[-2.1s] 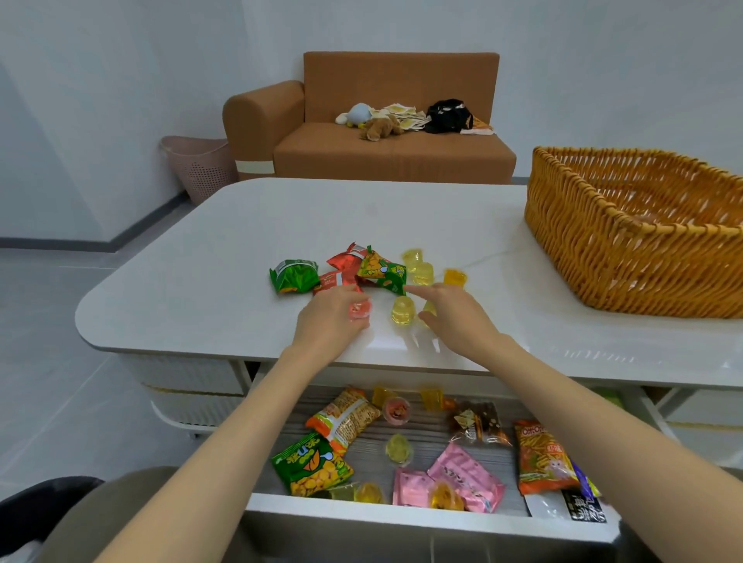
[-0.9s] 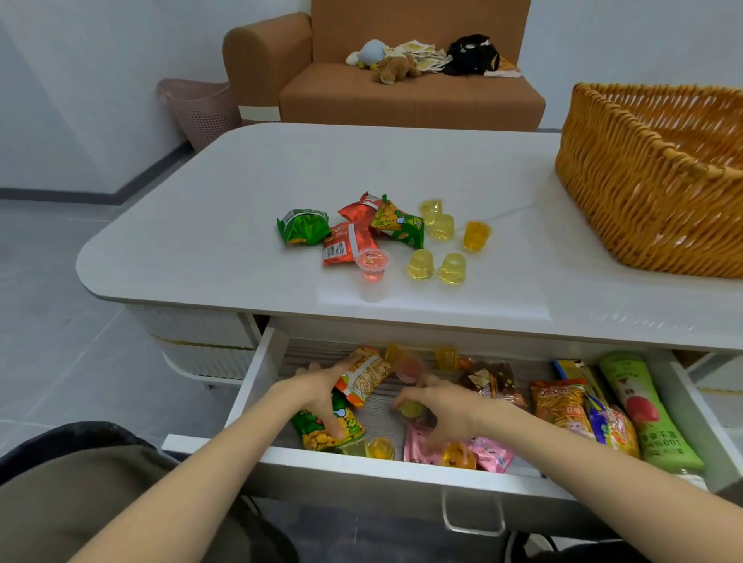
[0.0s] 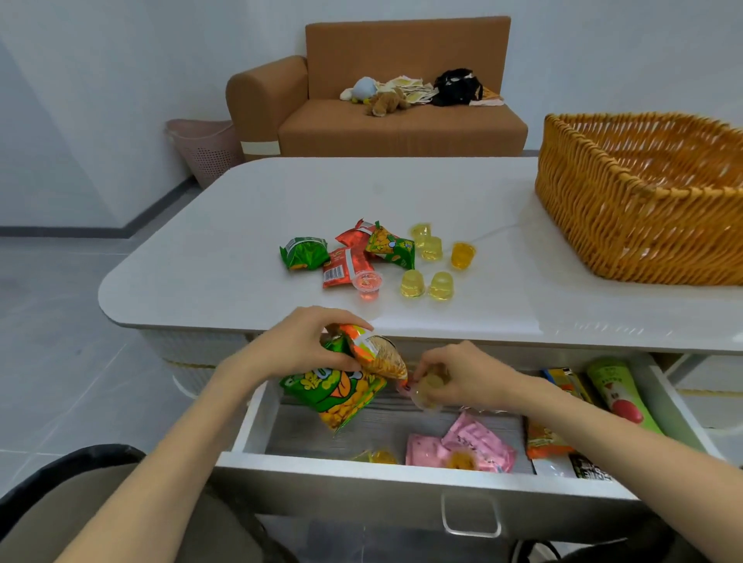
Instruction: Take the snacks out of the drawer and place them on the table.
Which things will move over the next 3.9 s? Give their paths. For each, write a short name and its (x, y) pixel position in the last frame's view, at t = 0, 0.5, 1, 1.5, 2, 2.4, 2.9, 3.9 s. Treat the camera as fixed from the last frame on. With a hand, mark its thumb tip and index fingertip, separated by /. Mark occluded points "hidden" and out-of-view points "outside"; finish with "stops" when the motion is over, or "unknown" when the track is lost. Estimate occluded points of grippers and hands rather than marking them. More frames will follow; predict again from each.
orange and white snack bag: (373, 352) (345, 265) (370, 246) (365, 249) stops
green and yellow snack bag: (334, 392) (346, 310) (374, 281) (382, 274) (373, 277) stops
pale yellow jelly cup: (431, 385) (435, 303) (420, 263) (420, 243) stops
pink snack packet: (426, 452) (426, 452) (426, 452) (426, 452) (426, 452) (431, 452) (423, 449) (402, 391)
pink snack packet: (479, 442) (479, 442) (479, 442) (479, 442) (479, 442) (476, 434) (464, 432) (466, 431)
orange fruit jelly cup: (461, 460) (461, 460) (461, 460) (461, 460) (461, 460) (461, 460) (458, 462) (442, 460)
left hand: (360, 366)/(375, 329) (344, 281)/(332, 262) (361, 259)/(347, 236) (367, 272)/(342, 224) (434, 409)/(445, 390) (435, 453)/(439, 422) (427, 462)/(421, 438) (400, 402)/(402, 373)
right hand: (422, 392)/(414, 381) (427, 306)/(424, 290) (430, 273)/(421, 250) (446, 293)/(442, 294) (498, 423)/(496, 415) (476, 452)/(486, 426) (446, 457)/(461, 407) (454, 456)/(455, 427)

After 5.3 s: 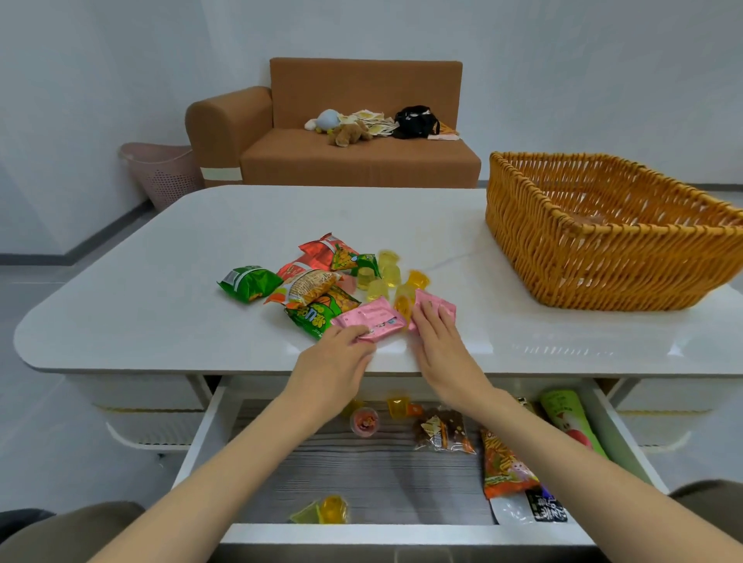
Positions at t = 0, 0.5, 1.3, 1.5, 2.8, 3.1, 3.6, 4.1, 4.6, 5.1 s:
pink snack packet: (370, 319) (370, 297) stops
pink snack packet: (434, 309) (422, 298) (437, 295) stops
orange fruit jelly cup: (405, 304) (398, 287) (398, 287) (398, 287) (398, 287) (398, 287) (398, 287) hidden hidden hidden
orange-red snack bag: (506, 464) (506, 464) (509, 454) (505, 463) (470, 480) (432, 424) (391, 325) (391, 306) (383, 299) (394, 291)
pink jelly cup: (365, 421) (365, 421) hidden hidden (377, 429) (337, 358) (336, 326) (350, 313) (347, 301) (340, 302)
yellow jelly cup: (353, 401) (353, 401) (353, 401) (353, 401) hidden (313, 379) hidden hidden hidden (304, 308)
left hand: (371, 346)/(377, 338) (368, 336)/(370, 308) (407, 392)/(427, 376) (411, 451)/(446, 442) (382, 454)/(390, 421) (350, 368)/(357, 338) (341, 333)/(342, 295) (353, 318)/(344, 288) (346, 317)/(341, 278) (324, 415)/(330, 404)
right hand: (415, 333)/(418, 298) (430, 305)/(423, 273) (506, 455)/(514, 409) (501, 457)/(510, 427) (434, 475)/(439, 444) (395, 419)/(400, 386) (397, 325)/(407, 293) (390, 329)/(380, 305) (385, 298)/(376, 276) (362, 432)/(357, 430)

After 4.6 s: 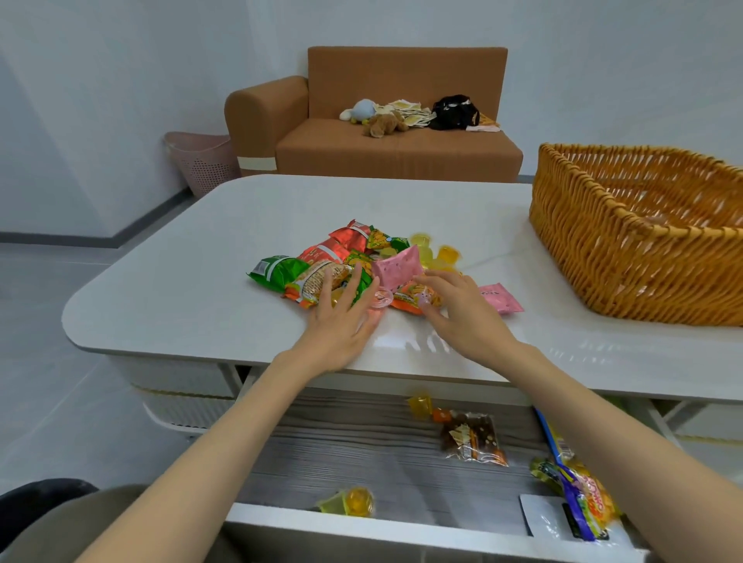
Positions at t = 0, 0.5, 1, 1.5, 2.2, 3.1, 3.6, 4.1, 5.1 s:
orange-red snack bag: (418, 297) (432, 279) stops
pale green jelly cup: (332, 504) (332, 504) (341, 503) (345, 476) (366, 410) (383, 336) (402, 320) (408, 316) (396, 303)
orange jelly cup: (359, 501) (359, 501) (360, 494) hidden hidden (472, 326) (461, 319) (457, 313) (482, 290)
orange jelly cup: (420, 406) (420, 406) (420, 406) (422, 408) (385, 398) (448, 327) (436, 322) (432, 309) (446, 288)
left hand: (379, 314)/(376, 274) (354, 416)/(360, 406) (338, 516)/(348, 482) (356, 484)/(345, 460) (372, 418)/(372, 384) (396, 341)/(385, 316) (411, 320)/(405, 279) (407, 316)/(409, 301) (498, 408)/(505, 388)
right hand: (422, 297)/(413, 273) (393, 438)/(388, 435) (351, 511)/(350, 486) (409, 421)/(417, 415) (360, 398)/(389, 408) (438, 332)/(453, 337) (440, 329)/(461, 293) (433, 336)/(425, 310) (574, 443)/(574, 451)

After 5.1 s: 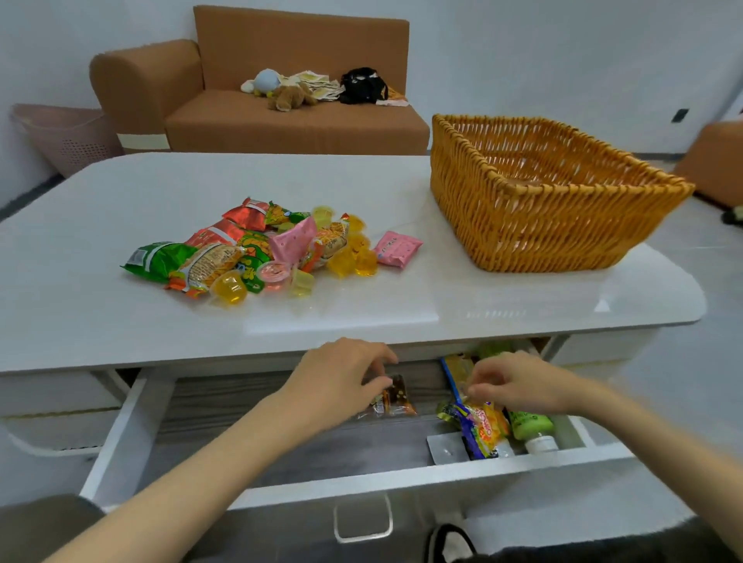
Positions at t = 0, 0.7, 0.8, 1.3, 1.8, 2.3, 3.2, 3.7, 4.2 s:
clear packet of brown snack: (391, 398) (396, 395) (395, 397) (391, 422) (378, 428) (326, 307) (354, 286) (356, 269) (353, 270)
purple and yellow snack bag: (483, 426) (461, 426) (460, 432) (455, 410) (452, 433) (419, 288) (405, 257) (399, 238) (403, 240)
flat yellow and blue packet: (460, 374) (460, 374) (460, 374) (457, 375) (430, 404) (397, 274) hidden hidden (423, 247)
left hand: (394, 369)/(401, 350) (399, 415)/(395, 364) (397, 419)/(392, 364) (389, 443)/(386, 375) (382, 449)/(379, 406) (340, 297)/(319, 271) (345, 304)/(358, 286) (350, 284)/(356, 258) (367, 338)/(377, 309)
right hand: (464, 388)/(466, 396) (465, 451)/(458, 402) (463, 460)/(454, 410) (440, 414)/(455, 392) (446, 453)/(447, 417) (397, 277)/(419, 263) (404, 284)/(394, 254) (404, 269)/(393, 233) (437, 361)/(430, 356)

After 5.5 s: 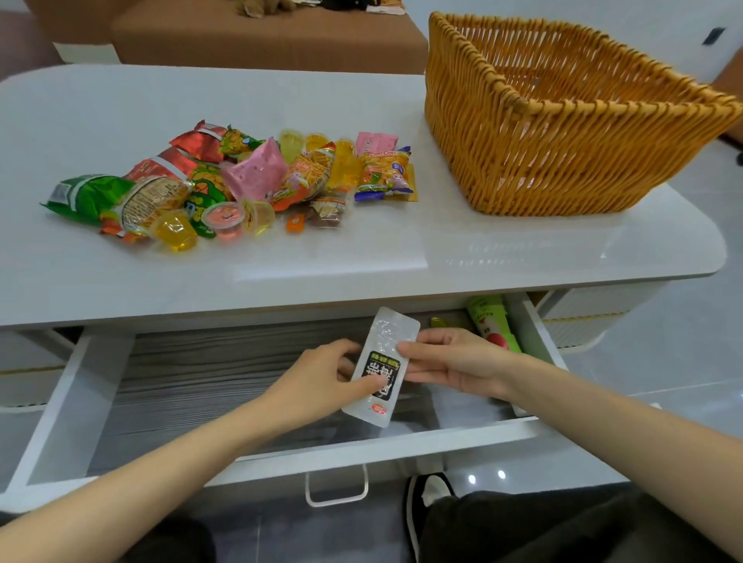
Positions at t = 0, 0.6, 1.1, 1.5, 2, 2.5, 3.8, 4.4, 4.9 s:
silver packet with black label: (382, 367) (377, 356) (428, 376) (439, 379) (417, 383) (295, 349) (232, 219) (371, 225) (378, 223)
gold snack packet: (440, 324) (445, 357) (440, 397) (434, 400) (398, 412) (268, 389) (238, 275) (352, 271) (358, 265)
green juice bottle: (497, 337) (497, 337) (513, 350) (496, 357) (505, 349) (449, 343) (404, 120) (446, 145) (441, 146)
left hand: (388, 377)/(376, 350) (380, 366)/(378, 367) (436, 377)/(416, 379) (450, 373)/(414, 341) (426, 386)/(417, 367) (302, 347)/(311, 302) (244, 218)/(225, 176) (375, 217)/(354, 198) (374, 272)/(380, 235)
right hand: (399, 351)/(391, 351) (467, 355)/(441, 344) (485, 352)/(486, 309) (462, 366)/(464, 302) (458, 355)/(455, 311) (406, 283)/(379, 288) (395, 151)/(403, 145) (423, 160)/(443, 152) (422, 180)/(440, 174)

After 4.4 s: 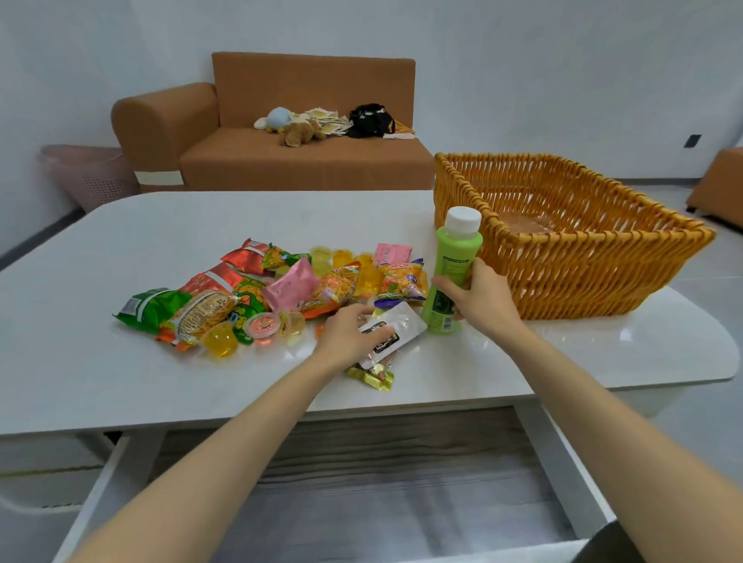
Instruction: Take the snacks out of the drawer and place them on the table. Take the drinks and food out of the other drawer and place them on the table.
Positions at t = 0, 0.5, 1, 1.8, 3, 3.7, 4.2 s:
white drawer: (337, 499) (337, 499) (337, 499) (337, 499) (342, 445) stops
silver packet with black label: (389, 333) (395, 334) (399, 311) (388, 314) stops
gold snack packet: (371, 374) (378, 370) (382, 339) (371, 338) stops
green juice bottle: (452, 270) (448, 268) (454, 248) stops
left hand: (392, 325)/(374, 306) (393, 378)/(398, 342) (391, 339)/(404, 316) (314, 560)/(336, 400) (284, 442)/(300, 400) (288, 395)/(289, 352) (258, 273)/(258, 234)
right hand: (433, 277)/(450, 268) (433, 292)/(449, 285) (442, 278)/(452, 271) (378, 552)/(351, 423) (379, 421)/(367, 399) (378, 412)/(362, 380) (337, 282)/(332, 253)

